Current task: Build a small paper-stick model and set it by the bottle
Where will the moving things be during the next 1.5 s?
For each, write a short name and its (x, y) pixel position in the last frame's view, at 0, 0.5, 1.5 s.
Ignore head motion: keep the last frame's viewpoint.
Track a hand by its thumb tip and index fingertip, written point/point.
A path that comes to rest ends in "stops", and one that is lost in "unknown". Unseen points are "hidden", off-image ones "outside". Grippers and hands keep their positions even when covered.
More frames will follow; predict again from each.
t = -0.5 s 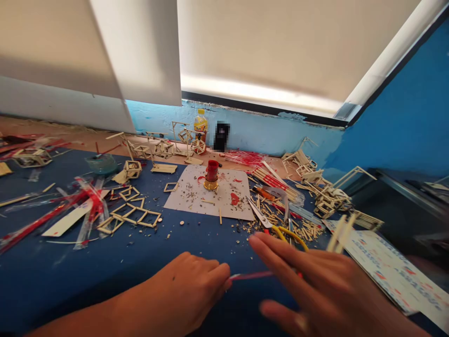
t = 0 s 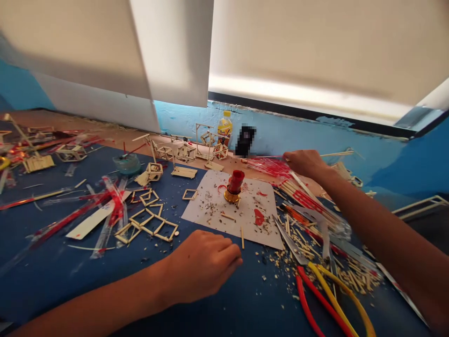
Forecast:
left hand: (238, 257)/(230, 265) (241, 278)/(228, 285) (248, 267)/(252, 252)

